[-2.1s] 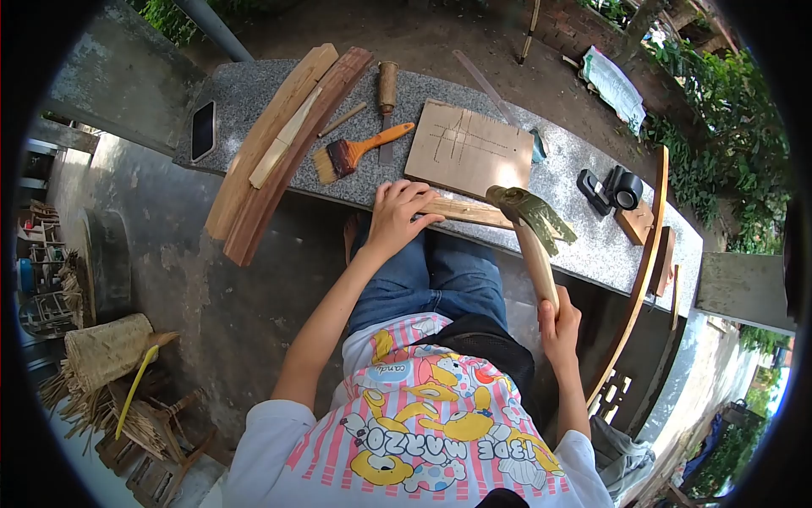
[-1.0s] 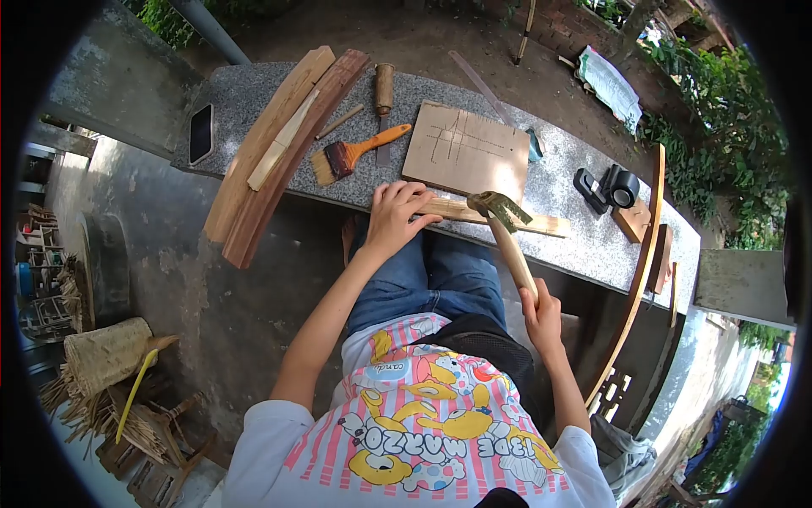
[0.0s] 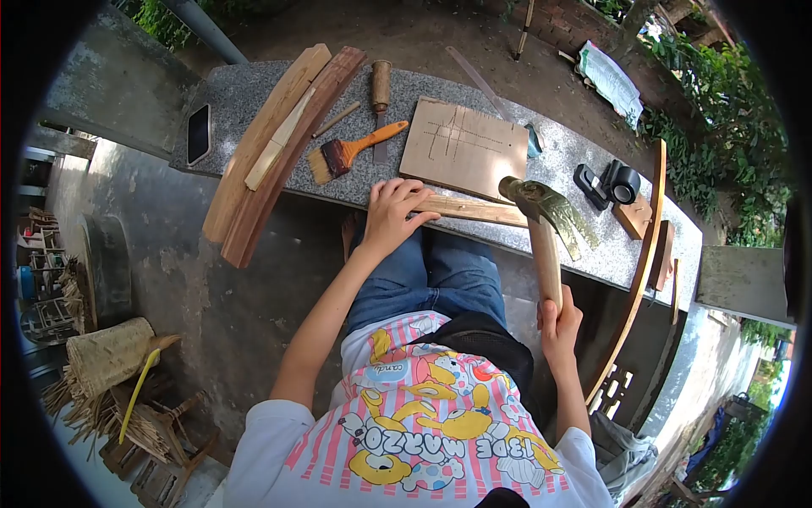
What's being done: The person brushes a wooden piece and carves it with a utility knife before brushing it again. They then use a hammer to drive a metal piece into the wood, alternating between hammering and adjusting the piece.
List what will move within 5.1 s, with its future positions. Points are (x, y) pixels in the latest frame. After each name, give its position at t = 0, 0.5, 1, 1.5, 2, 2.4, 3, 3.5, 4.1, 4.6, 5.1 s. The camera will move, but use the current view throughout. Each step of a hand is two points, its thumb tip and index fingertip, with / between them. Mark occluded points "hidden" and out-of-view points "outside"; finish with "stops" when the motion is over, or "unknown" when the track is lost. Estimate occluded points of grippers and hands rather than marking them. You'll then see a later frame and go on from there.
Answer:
claw hammer with wooden handle: (544, 250) (526, 251) (504, 249) (524, 238) (513, 252) (517, 254) (525, 260) (543, 251) (491, 294) (541, 242) (486, 180)
straight light wooden strip: (472, 210) (468, 210) (463, 210) (472, 209) (463, 208) (465, 208) (468, 209) (473, 209) (473, 209) (473, 209) (450, 205)
right hand: (540, 296)/(541, 289) (526, 294)/(528, 290) (520, 290)/(525, 291) (531, 284)/(536, 281) (522, 296)/(536, 286) (522, 296)/(527, 288) (521, 297)/(525, 292) (556, 306)/(549, 315) (634, 353)/(551, 296) (510, 233)/(520, 247) (454, 157)/(464, 173)

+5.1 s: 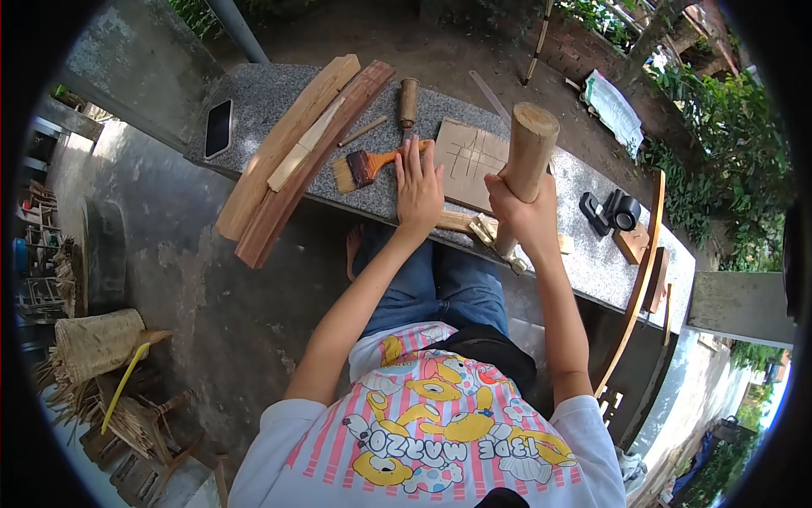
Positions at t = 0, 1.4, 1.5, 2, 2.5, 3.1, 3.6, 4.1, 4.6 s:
claw hammer with wooden handle: (515, 203) (543, 210) (544, 210) (593, 236) (589, 308) (586, 284) (563, 279) stops
straight light wooden strip: (467, 224) (484, 228) (484, 228) (490, 227) (490, 227) (501, 230) (487, 236) stops
left hand: (440, 168)/(428, 141) (439, 167)/(431, 144) (439, 167)/(431, 144) (468, 199)/(470, 185) (481, 292)/(487, 287) (450, 206)/(455, 198) (433, 213)/(436, 206) (428, 195)/(429, 185) (433, 205)/(435, 197)
right hand: (488, 180)/(496, 195) (574, 166)/(577, 182) (576, 167)/(579, 183) (641, 211)/(636, 232) (636, 301)/(628, 317) (571, 274)/(572, 276) (550, 256)/(554, 243) (553, 261)/(555, 262) (547, 262)/(547, 250)

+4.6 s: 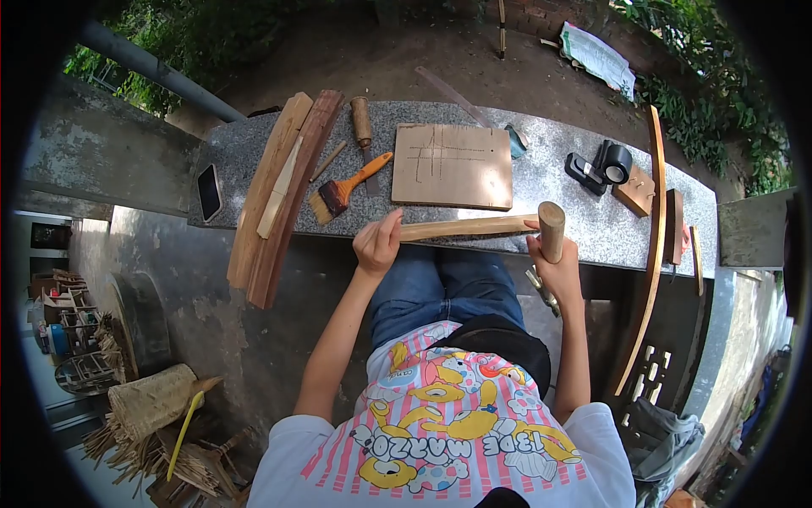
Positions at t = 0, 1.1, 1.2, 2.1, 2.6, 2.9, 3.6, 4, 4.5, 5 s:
claw hammer with wooden handle: (551, 251) (552, 257) (552, 257) (489, 287) (502, 287) (516, 287) (522, 293) (553, 275) (515, 197) (515, 224)
left hand: (397, 216)/(395, 209) (401, 195)/(398, 190) (403, 194)/(400, 188) (461, 296)/(463, 285) (452, 272)/(451, 260) (428, 223)/(429, 213) (438, 228)/(438, 222) stops
right hand: (530, 243)/(530, 230) (528, 248)/(524, 238) (528, 249)/(523, 239) (473, 300)/(480, 291) (478, 297)/(484, 292) (491, 297)/(498, 295) (495, 296)/(504, 295) (522, 273)/(530, 275) (511, 191)/(521, 187) (516, 251)/(535, 224)

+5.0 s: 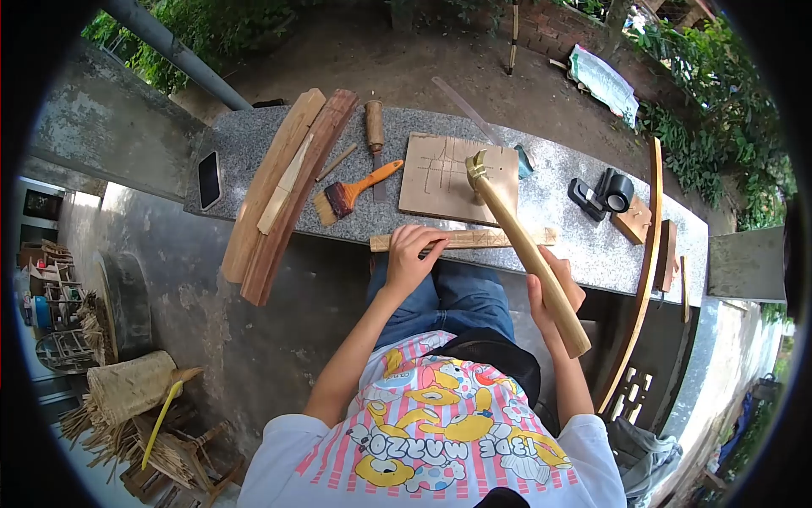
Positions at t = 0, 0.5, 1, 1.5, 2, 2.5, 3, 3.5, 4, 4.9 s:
claw hammer with wooden handle: (523, 245) (484, 268) (476, 272) (494, 255) (486, 263) (487, 263) (483, 267) stops
straight light wooden strip: (464, 239) (487, 238) (483, 238) (463, 241) (446, 240) stops
left hand: (445, 243)/(445, 236) (444, 243)/(470, 219) (440, 245)/(461, 225) (442, 243)/(429, 207) (442, 242)/(421, 203) (443, 247)/(414, 203) (424, 251)/(415, 230) unknown
right hand: (522, 271)/(542, 246) (490, 308)/(489, 285) (504, 307)/(494, 276) (482, 264)/(488, 223) (481, 281)/(492, 264) (475, 278)/(490, 266) (478, 281)/(494, 270) (478, 280)/(495, 269) (473, 290)/(492, 277) (473, 282)/(493, 275)

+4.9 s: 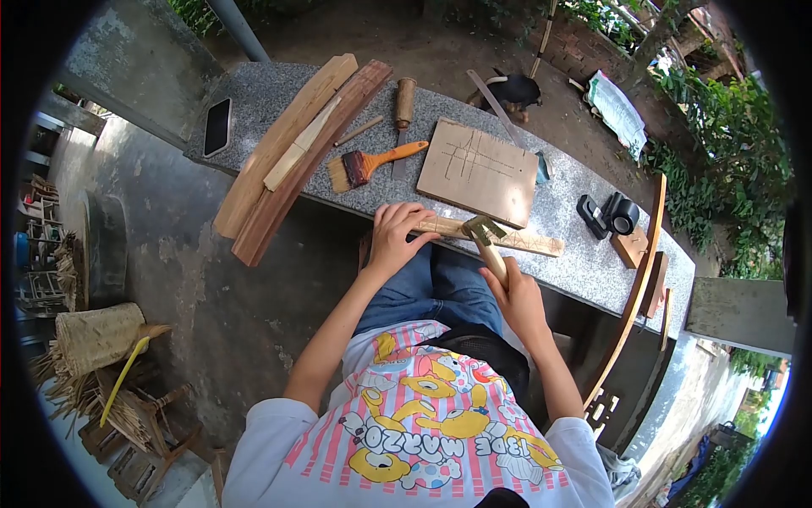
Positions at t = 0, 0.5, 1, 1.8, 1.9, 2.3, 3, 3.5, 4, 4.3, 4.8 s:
claw hammer with wooden handle: (494, 259) (494, 259) (492, 256) (526, 266) (539, 272) (550, 287) (522, 267) (519, 257) (556, 267) (547, 287) (548, 295)
straight light wooden strip: (462, 230) (459, 229) (457, 229) (472, 232) (476, 228) (494, 191) (483, 222) (479, 222) (482, 221) (484, 229) (486, 245)
small metal nail: hidden hidden hidden hidden (491, 229) (511, 194) hidden hidden (481, 219) (476, 229) (487, 246)
left hand: (435, 237)/(431, 213) (435, 236)/(431, 213) (436, 237)/(431, 213) (437, 236)/(432, 213) (440, 231)/(434, 207) (460, 189)/(455, 164) (454, 228)/(450, 199) (453, 229)/(447, 205) (453, 229)/(446, 205) (453, 241)/(447, 217) (462, 255)/(455, 232)
right hand: (484, 273)/(502, 271) (484, 274)/(503, 269) (483, 270)/(501, 267) (513, 282)/(527, 285) (526, 286)/(536, 292) (542, 295)/(541, 309) (511, 280)/(523, 287) (502, 267)/(517, 262) (540, 276)/(549, 274) (533, 297)/(544, 294) (538, 301)/(545, 303)

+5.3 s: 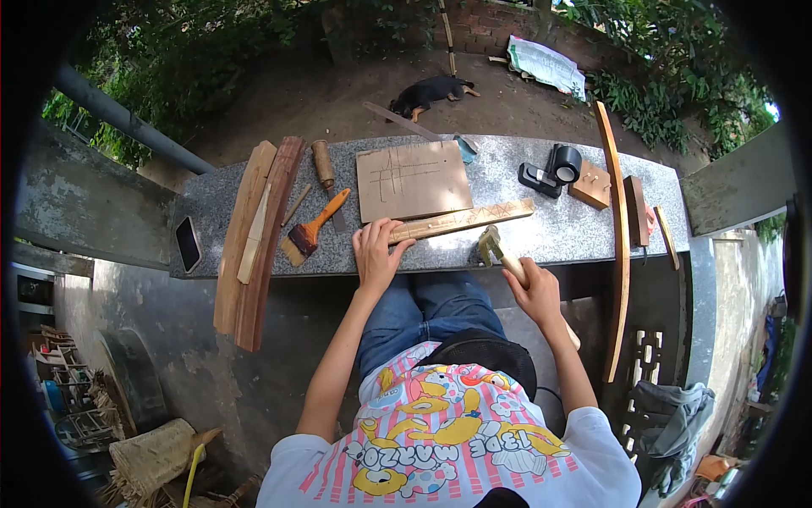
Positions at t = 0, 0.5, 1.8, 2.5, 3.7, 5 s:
claw hammer with wooden handle: (520, 274) (527, 263) (564, 285) (586, 286) (666, 225) (487, 240)
straight light wooden strip: (449, 222) (437, 235) (412, 244) (412, 244) (426, 241) (392, 234)
metal ruler with blue stop: (420, 131) (420, 131) (450, 133) (498, 166) (488, 162) (488, 162)
dark reddish wooden block: (637, 211) (637, 211) (637, 211) (637, 211) (646, 217) (409, 247)
small metal nail: (429, 227) (411, 239) hidden hidden hidden hidden
left hand: (413, 242)/(398, 225) (396, 254)/(381, 238) (441, 123)/(436, 123) (505, 163)/(507, 151) (381, 262)/(370, 241) (342, 299)/(321, 286)
right hand: (506, 274)/(520, 268) (513, 264)/(529, 256) (557, 289)/(567, 284) (581, 287)/(589, 286) (652, 235)/(660, 229) (471, 259)/(478, 243)

